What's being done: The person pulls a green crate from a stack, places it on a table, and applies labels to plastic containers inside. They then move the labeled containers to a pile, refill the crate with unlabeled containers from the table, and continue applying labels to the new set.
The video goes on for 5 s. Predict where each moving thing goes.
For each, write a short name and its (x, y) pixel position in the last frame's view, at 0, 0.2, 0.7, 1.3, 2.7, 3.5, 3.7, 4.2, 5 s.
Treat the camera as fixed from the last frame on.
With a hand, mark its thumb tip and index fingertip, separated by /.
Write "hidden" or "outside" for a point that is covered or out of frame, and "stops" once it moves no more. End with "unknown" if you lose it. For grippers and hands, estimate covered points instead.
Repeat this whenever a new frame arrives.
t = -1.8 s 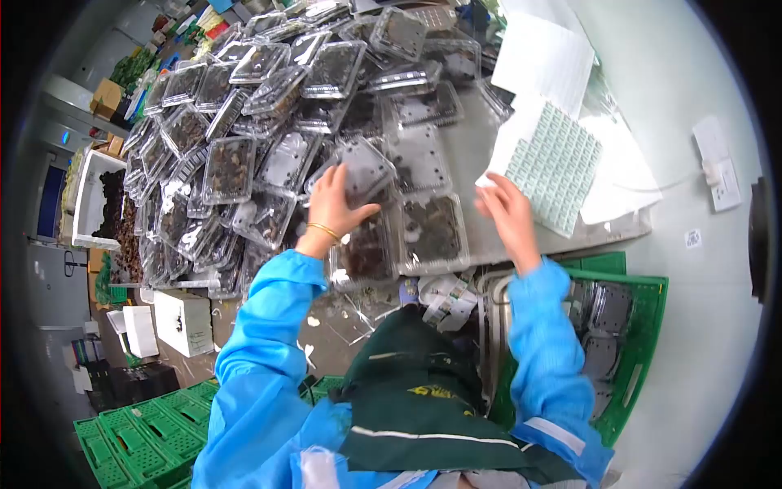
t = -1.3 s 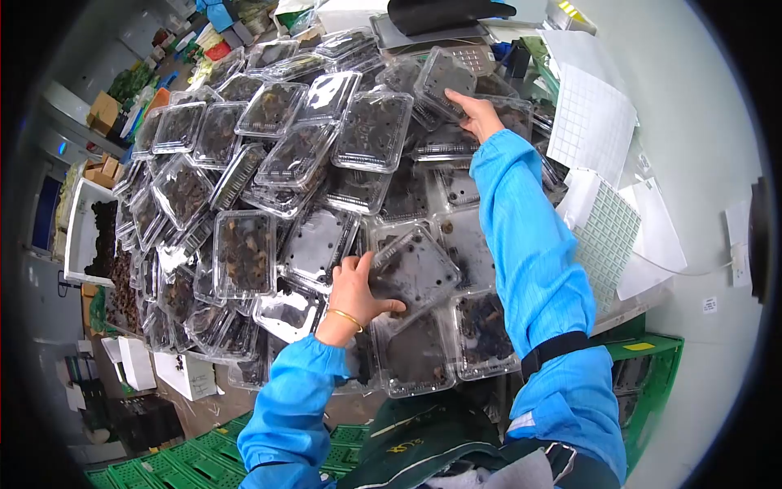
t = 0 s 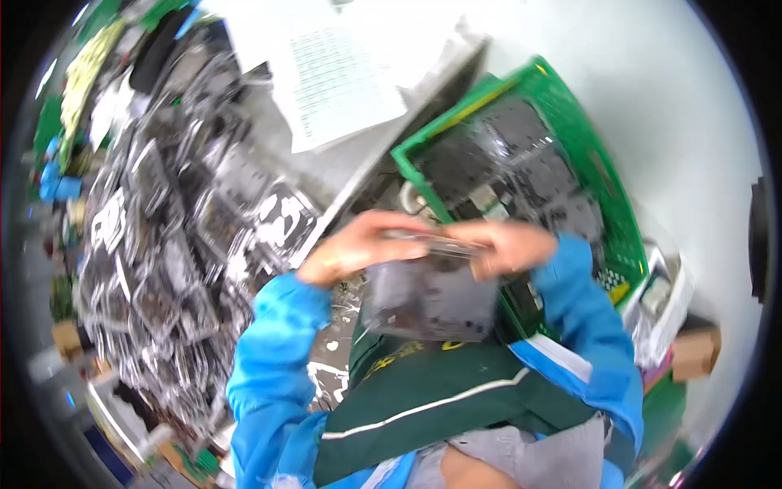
clear clamshell container: (430, 291) (508, 246) (486, 215) hidden hidden (491, 210) stops
clear clamshell container: hidden hidden (192, 315) (159, 305) (516, 219) (541, 312) (541, 311) (550, 302) (550, 302)
clear clamshell container: (148, 181) (148, 181) (148, 181) (127, 199) (523, 256) stops
left hand: (426, 253)/(433, 237) (443, 190)/(441, 188) (185, 302)/(171, 302) (158, 323)/(154, 330) (485, 239)/(478, 215) (308, 128)/(281, 139) (319, 132)/(298, 134) (305, 152)/(292, 154) (372, 281)/(370, 276)
right hand: (469, 275)/(441, 234) (532, 256)/(521, 243) (501, 192)/(508, 170) (138, 230)/(145, 220) (544, 255)/(551, 225) (539, 306)/(532, 287) (540, 284)/(542, 268) (534, 261)/(533, 250) (399, 281)/(400, 274)

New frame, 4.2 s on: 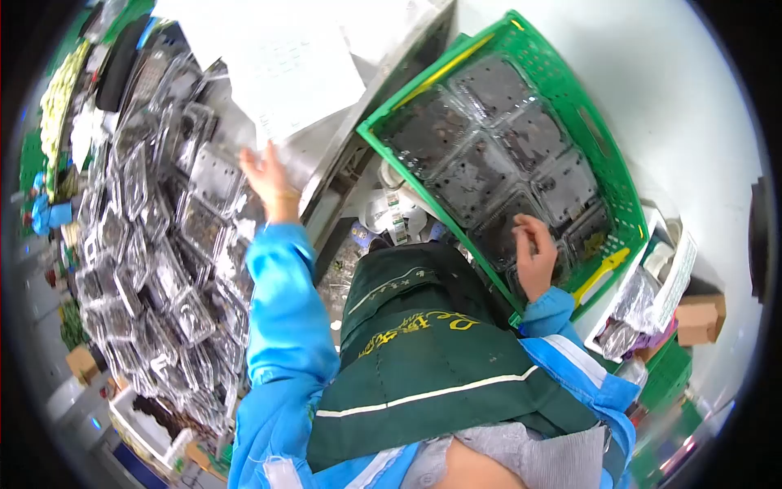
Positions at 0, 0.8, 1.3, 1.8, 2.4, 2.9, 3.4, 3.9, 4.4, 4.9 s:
long strip of label backing paper: (396, 214) (396, 214) (396, 214) (392, 205) (384, 208) (378, 255) (392, 284) (373, 254) (401, 270) (394, 306)
left hand: (268, 142)/(257, 145) (360, 261)/(358, 256) (350, 279)/(340, 260) (355, 263)/(344, 246) (354, 256)/(345, 246) (370, 251)/(375, 258) (395, 328)/(410, 314) (358, 232)/(379, 226) (381, 259)/(404, 246) (367, 300)/(401, 303)
right hand: (523, 232)/(522, 220) (387, 259)/(387, 252) (390, 256)/(396, 252) (389, 235)/(393, 230) (386, 234)/(389, 232) (374, 282)/(373, 273) (387, 256)/(381, 248) (392, 274)/(386, 237) (426, 283)/(416, 276) (439, 127)/(439, 123)

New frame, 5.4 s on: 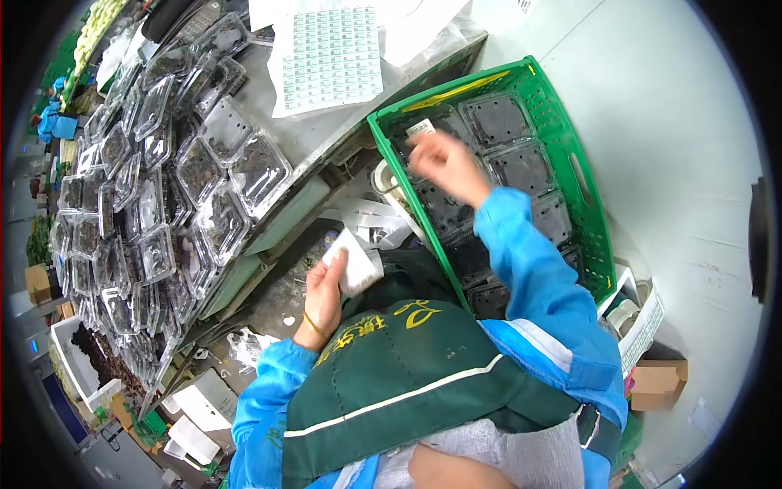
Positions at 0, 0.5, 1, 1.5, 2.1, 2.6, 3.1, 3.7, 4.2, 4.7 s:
long strip of label backing paper: (356, 259) (371, 244) (387, 281) (388, 273) (380, 298) (385, 283) (379, 244) (382, 272) (384, 252) (390, 282)
white and green product label: hidden (439, 228) (455, 196) stops
left hand: (340, 253)/(356, 250) (312, 233)/(329, 228) (387, 313)/(396, 311) (376, 267)/(390, 265) (355, 281)/(386, 292) (376, 278)/(388, 278) (319, 238)/(336, 234) (373, 282)/(380, 283) (343, 237)/(358, 233) (396, 323)/(400, 318)
right hand: (414, 168)/(411, 149) (450, 226)/(449, 221) (450, 195)/(455, 175) (409, 299)/(403, 289) (479, 251)/(481, 239) (445, 220)/(440, 207) (435, 244)/(435, 239) (475, 135)/(480, 118) (437, 263)/(436, 257) (523, 164)/(529, 145)

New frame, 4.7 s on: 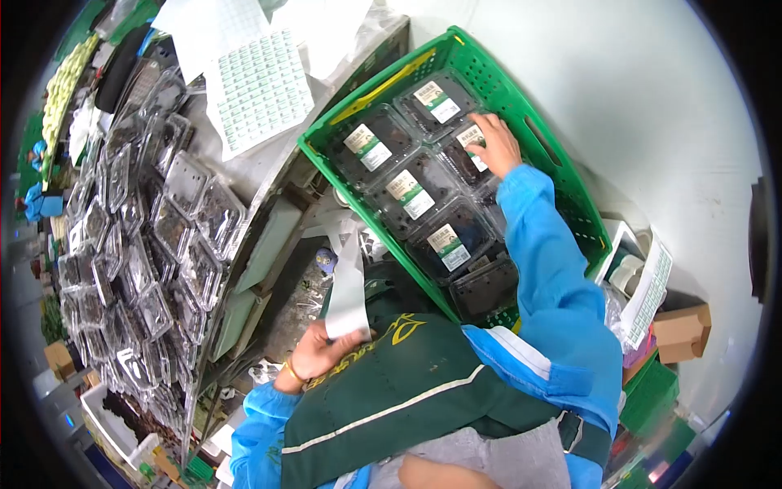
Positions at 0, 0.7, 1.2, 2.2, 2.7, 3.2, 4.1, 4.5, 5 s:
long strip of label backing paper: (347, 300) (328, 273) (324, 271) (347, 279) (354, 303) (350, 280) (349, 305) (325, 283) (304, 226)
white and green product label: hidden hidden (446, 255) (515, 201) stops
left hand: (359, 339)/(366, 332) (320, 269)/(336, 266) (286, 269)/(303, 261) (335, 271)/(351, 271) (348, 337)/(371, 331) (350, 278)/(363, 277) (348, 316)/(357, 315) (310, 278)/(325, 276) (287, 250)/(276, 242)
right hand: (473, 142)/(474, 120) (366, 299)/(360, 288) (468, 246)/(464, 238) (386, 313)/(382, 309) (485, 292)/(489, 281) (384, 318)/(378, 305) (545, 246)/(552, 224) (340, 307)/(331, 300) (283, 190)/(287, 188)

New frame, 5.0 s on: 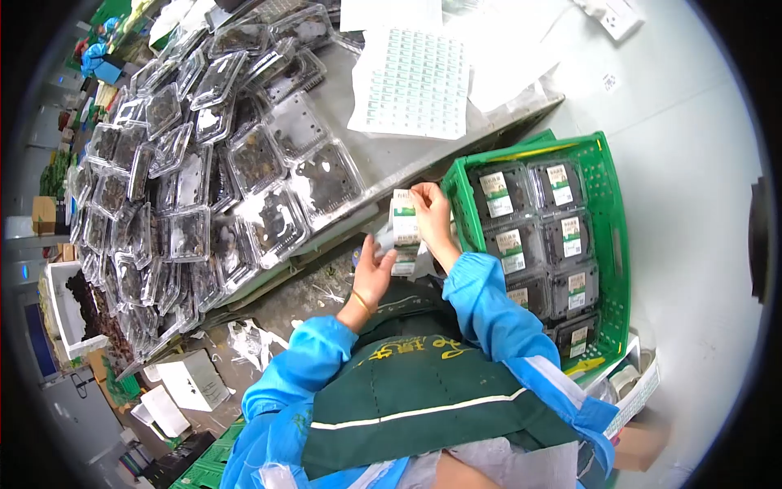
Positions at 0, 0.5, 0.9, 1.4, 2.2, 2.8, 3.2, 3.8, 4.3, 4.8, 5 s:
long strip of label backing paper: (404, 232) (404, 219) (422, 197) stops
sheet of small green stickers: (413, 83) (414, 82) (410, 71) (374, 154) (439, 275) (449, 273) (453, 277) (453, 279) (435, 280) (440, 278) (447, 282)
left hand: (390, 250)/(373, 235) (379, 116)/(346, 122) (365, 82)/(361, 71) (288, 143)/(281, 110) (395, 214)/(394, 216) (406, 215)/(405, 215) (415, 216)/(412, 218) (409, 212)/(408, 218) (364, 216)/(368, 223) (374, 212)/(375, 220) (386, 211)/(391, 215)
right hand: (410, 193)/(414, 193) (410, 196)/(427, 170) (440, 119)/(454, 95) (446, 69)/(462, 34) (465, 231)/(468, 217) (488, 230)/(500, 193) (471, 227)/(479, 191) (477, 221)/(494, 176) (522, 195)/(544, 175) (536, 247)/(554, 229) (555, 261)/(573, 250)

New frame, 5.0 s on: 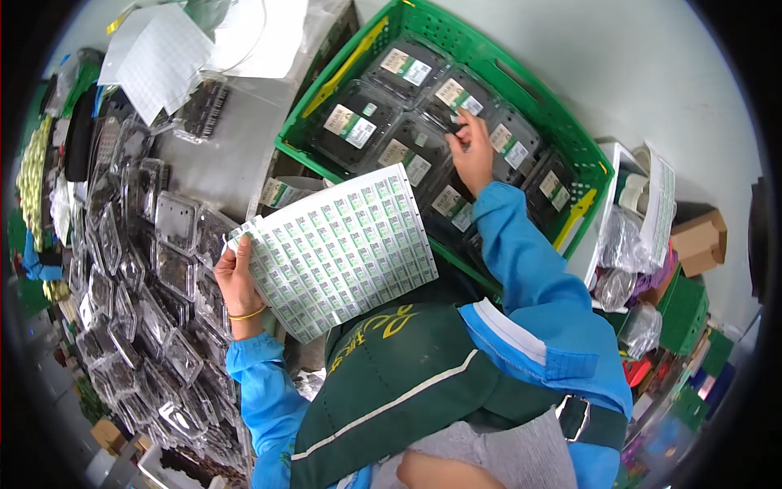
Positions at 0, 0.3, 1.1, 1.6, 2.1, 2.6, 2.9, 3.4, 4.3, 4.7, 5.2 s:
sheet of small green stickers: (340, 251) (359, 244) (386, 240) (379, 245) (390, 238) (380, 232) (380, 228) (386, 224) (394, 224) (396, 234) (244, 136)
left hand: (244, 240)/(252, 238) (262, 225)/(269, 222) (303, 206)/(309, 203) (307, 203)/(315, 203) (305, 191)/(324, 208) (275, 215)/(297, 223) (275, 210)/(298, 218) (291, 205)/(302, 205) (302, 219)/(287, 191) (305, 225)/(300, 204) (180, 203)/(173, 195)
right hand: (452, 139)/(459, 114) (474, 187)/(484, 168) (533, 226)/(541, 222) (330, 189)/(324, 177) (322, 186)/(297, 152) (420, 48)/(425, 49) (446, 49)/(454, 42) (494, 84)/(501, 79) (459, 171)/(452, 157) (447, 181)/(438, 168) (561, 170)/(561, 165)

